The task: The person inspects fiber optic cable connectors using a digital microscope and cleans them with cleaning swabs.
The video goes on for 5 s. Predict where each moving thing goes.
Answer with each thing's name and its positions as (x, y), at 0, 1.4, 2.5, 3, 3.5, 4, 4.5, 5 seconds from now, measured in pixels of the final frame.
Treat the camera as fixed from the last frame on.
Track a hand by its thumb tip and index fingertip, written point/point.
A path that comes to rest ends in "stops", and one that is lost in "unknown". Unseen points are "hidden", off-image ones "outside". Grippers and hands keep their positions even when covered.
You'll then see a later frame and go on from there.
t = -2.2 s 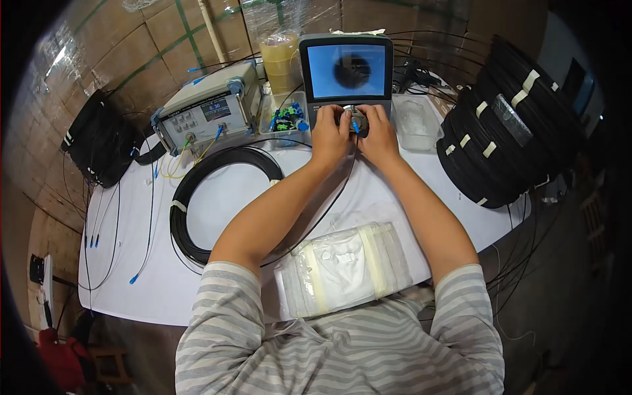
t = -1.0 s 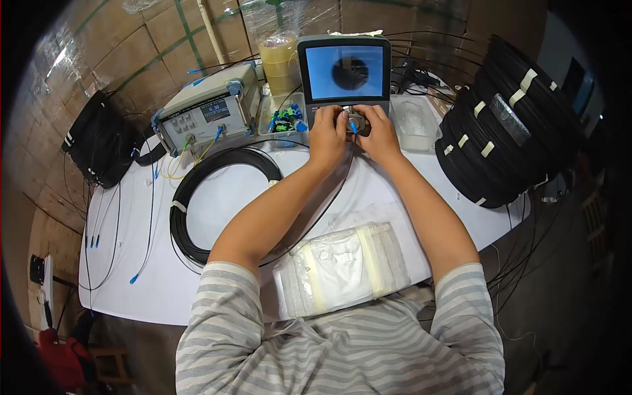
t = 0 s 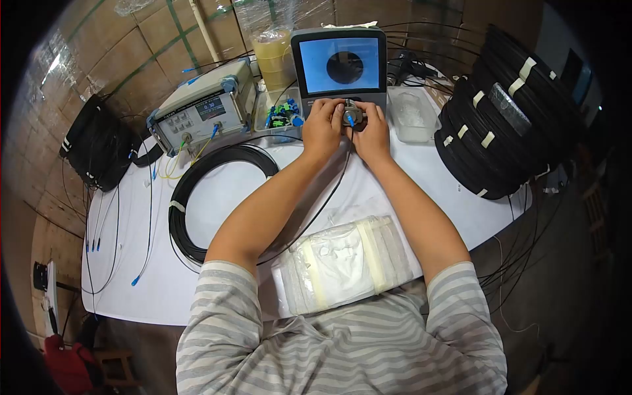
black fiber optic cable with blue connectors: (352, 121) (350, 120) (310, 149) (311, 143) (332, 153) (355, 145) (360, 155) (361, 165)
black pen-shaped fiber laser tester with blue cap: (296, 118) (296, 118) (296, 118) (300, 117) (381, 132) (395, 142) (397, 147) (394, 142)
left hand: (340, 107)/(342, 103) (339, 104)/(332, 108) (299, 139)/(309, 142) (315, 145)/(321, 143) (332, 157)/(340, 158) (355, 150)/(361, 151) (356, 157)/(359, 162) (358, 167)/(359, 171)
right hand: (346, 126)/(357, 105) (353, 128)/(355, 101) (316, 133)/(309, 118) (303, 123)/(292, 109) (380, 103)/(369, 91) (403, 106)/(393, 107) (403, 102)/(387, 116) (395, 112)/(389, 109)

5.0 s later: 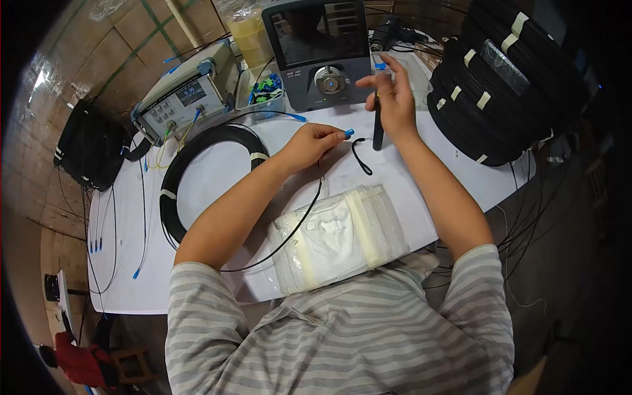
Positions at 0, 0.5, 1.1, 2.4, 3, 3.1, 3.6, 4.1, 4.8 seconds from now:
black fiber optic cable with blue connectors: (348, 133) (336, 122) (336, 129) (336, 138) (335, 137) (334, 137) (326, 145) (326, 148) (325, 154)
black pen-shaped fiber laser tester with blue cap: (379, 107) (379, 125) (374, 130) (374, 136) (373, 137) (373, 138) (364, 143) (361, 145) (362, 149)
left hand: (343, 135)/(347, 140) (331, 123)/(333, 126) (328, 131)/(331, 132) (335, 140)/(335, 146) (289, 117)/(283, 114) (288, 113)/(287, 112) (296, 106)/(301, 100) (302, 123)/(313, 121) (298, 126)/(309, 120)
right hand: (376, 73)/(371, 72) (374, 133)/(366, 119) (368, 137)/(357, 122) (371, 147)/(360, 128) (372, 147)/(358, 128) (371, 148)/(357, 130) (364, 151)/(351, 135) (359, 155)/(354, 140) (350, 159)/(360, 148)

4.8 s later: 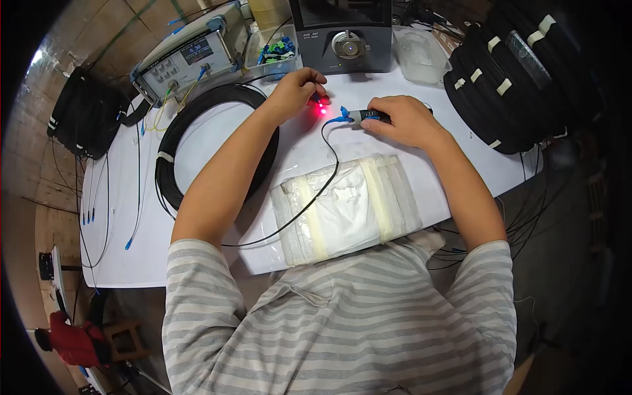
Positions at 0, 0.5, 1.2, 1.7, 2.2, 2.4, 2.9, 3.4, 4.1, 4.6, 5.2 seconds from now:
black fiber optic cable with blue connectors: (338, 119) (338, 118) (339, 120) (341, 120) (339, 120) (338, 121) (362, 121) stops
black pen-shaped fiber laser tester with blue cap: (379, 117) (379, 116) (379, 116) (381, 117) (380, 116) (379, 116) (401, 115) (400, 115) (406, 115) stops
left hand: (311, 88)/(323, 83) (311, 88)/(323, 83) (312, 88)/(324, 84) (313, 89)/(324, 84) (323, 96)/(333, 96) (325, 100)/(336, 101) (325, 108)/(336, 110) stops
right hand: (367, 126)/(376, 115) (369, 126)/(376, 114) (374, 126)/(376, 115) (374, 126)/(376, 114) (375, 126)/(376, 113) (376, 126)/(377, 113) (396, 127)/(395, 119) (398, 125)/(396, 118) (405, 126)/(396, 115) (412, 126)/(397, 117) (412, 127)/(391, 114)

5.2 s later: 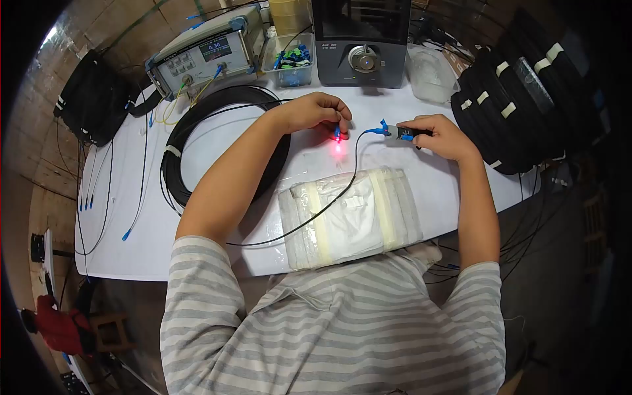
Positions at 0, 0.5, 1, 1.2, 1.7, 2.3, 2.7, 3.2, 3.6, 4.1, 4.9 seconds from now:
black fiber optic cable with blue connectors: (375, 131) (373, 132) (354, 122) (348, 117) (351, 113) (348, 115) (347, 111) (345, 113) (364, 115) (368, 124) (366, 120)
black pen-shaped fiber laser tester with blue cap: (414, 133) (414, 135) (394, 125) (387, 119) (413, 113) (403, 100) (287, 51) (285, 60) (275, 59) stops
left hand: (338, 118)/(348, 121) (340, 113)/(349, 116) (353, 108)/(354, 104) (352, 119)/(352, 108) (347, 118)/(349, 108) (347, 123)/(350, 114) (346, 121)/(351, 105) (347, 115)/(348, 114) (360, 119)/(363, 112) (365, 127)/(369, 125) (362, 127)/(369, 122)
right hand: (419, 144)/(400, 130) (416, 146)/(399, 131) (389, 137)/(383, 114) (382, 132)/(377, 110) (408, 118)/(403, 92) (386, 80)/(383, 55) (278, 54)/(264, 41) (297, 66)/(280, 55) (436, 70)/(431, 66) (429, 84)/(423, 79) (396, 103)/(394, 93)

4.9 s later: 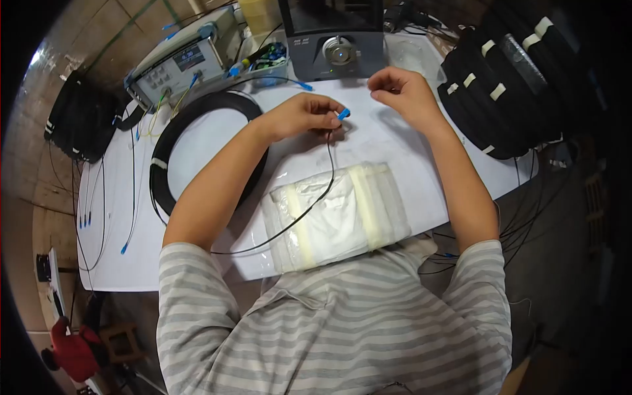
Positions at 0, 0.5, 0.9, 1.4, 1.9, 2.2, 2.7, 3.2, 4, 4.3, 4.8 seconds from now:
black fiber optic cable with blue connectors: (343, 116) (342, 112) (342, 115) (343, 104) (344, 104) (355, 98) (370, 96) (363, 95) (361, 93) (354, 100) (361, 104)
small translucent connector dust cap: (371, 92) (347, 103) (347, 107) (347, 97) (352, 99) (366, 93) (381, 96) hidden hidden hidden hidden
left hand: (339, 123)/(347, 117) (338, 122)/(346, 115) (337, 125)/(346, 117) (340, 112)/(347, 106) (341, 113)/(342, 105) (337, 116)/(340, 117) (325, 106)/(323, 109) (324, 100)/(320, 104) (337, 107)/(335, 99) (344, 106)/(344, 101) (349, 114)/(355, 112)
right hand: (374, 94)/(371, 84) (352, 104)/(349, 93) (352, 108)/(347, 99) (353, 98)/(350, 89) (345, 108)/(342, 97) (363, 99)/(358, 93) (371, 102)/(369, 94) (370, 98)/(376, 106) (368, 95)/(362, 101) (359, 97)/(355, 104) (363, 85)/(367, 114)

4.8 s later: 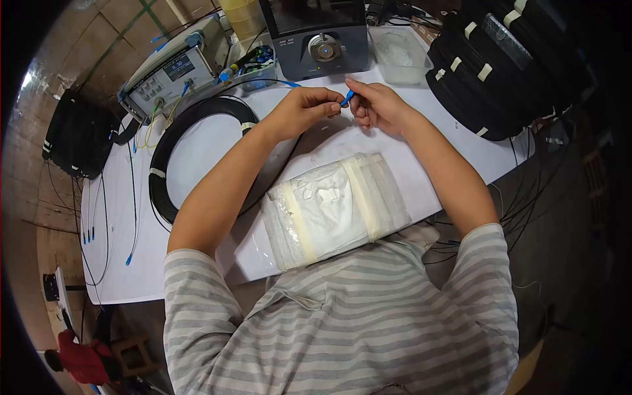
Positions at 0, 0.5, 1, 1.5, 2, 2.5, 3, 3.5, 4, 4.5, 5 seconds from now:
black fiber optic cable with blue connectors: (349, 97) (341, 92) (345, 92) (344, 93) (346, 91) (351, 97) (343, 89) (348, 98) (340, 92) (342, 101) (374, 78)
left hand: (338, 108)/(344, 105) (331, 99)/(332, 97) (333, 100)/(338, 97) (333, 101)/(336, 98) (338, 100)/(342, 98) (339, 106)/(342, 104) (335, 95)/(336, 93) (339, 106)/(342, 106) (331, 98)/(330, 96) (332, 104)/(336, 102) (333, 113)/(337, 119)
right hand: (349, 78)/(356, 106) (346, 84)/(351, 96) (356, 80)/(341, 89) (353, 83)/(349, 92) (350, 81)/(353, 86) (352, 84)/(364, 102) (349, 81)/(348, 81) (351, 81)/(349, 97) (349, 94)/(346, 90) (346, 108)/(346, 99) (371, 80)/(366, 75)

